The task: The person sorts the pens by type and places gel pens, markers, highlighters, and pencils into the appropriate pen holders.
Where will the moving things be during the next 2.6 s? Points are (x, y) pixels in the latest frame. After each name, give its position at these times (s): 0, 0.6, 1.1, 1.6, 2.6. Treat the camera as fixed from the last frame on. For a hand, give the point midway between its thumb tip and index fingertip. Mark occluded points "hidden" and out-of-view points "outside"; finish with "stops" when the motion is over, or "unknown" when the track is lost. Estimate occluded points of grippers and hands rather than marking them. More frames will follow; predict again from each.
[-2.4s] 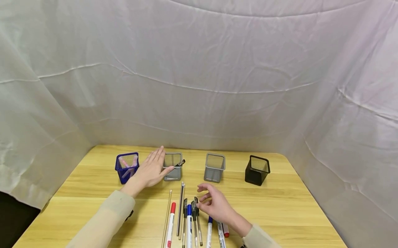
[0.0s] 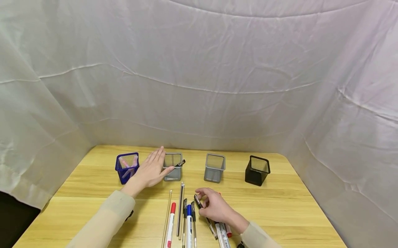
black-capped clear gel pen: (206, 217) (205, 209) (205, 201) (203, 186) hidden
right hand: (200, 200) (203, 192) (205, 184) (208, 173) unknown

